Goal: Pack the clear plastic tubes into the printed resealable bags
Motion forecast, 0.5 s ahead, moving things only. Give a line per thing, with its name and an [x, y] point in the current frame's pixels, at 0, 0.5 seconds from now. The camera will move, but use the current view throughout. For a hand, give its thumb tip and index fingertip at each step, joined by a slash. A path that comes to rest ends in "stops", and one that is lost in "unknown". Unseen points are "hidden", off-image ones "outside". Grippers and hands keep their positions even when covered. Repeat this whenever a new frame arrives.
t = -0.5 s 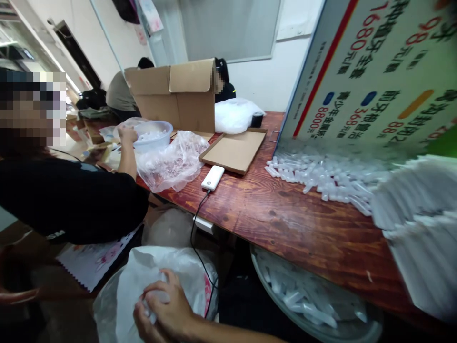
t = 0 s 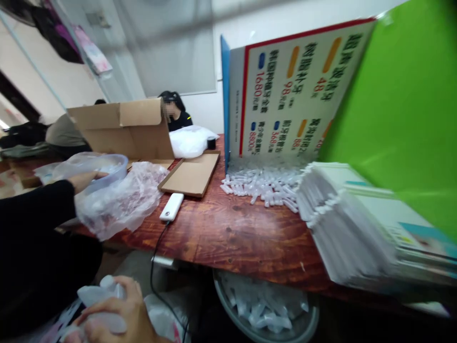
handful of clear plastic tubes: [99, 310] [275, 142]
right hand: [90, 318]/[86, 311] [279, 137]/[285, 133]

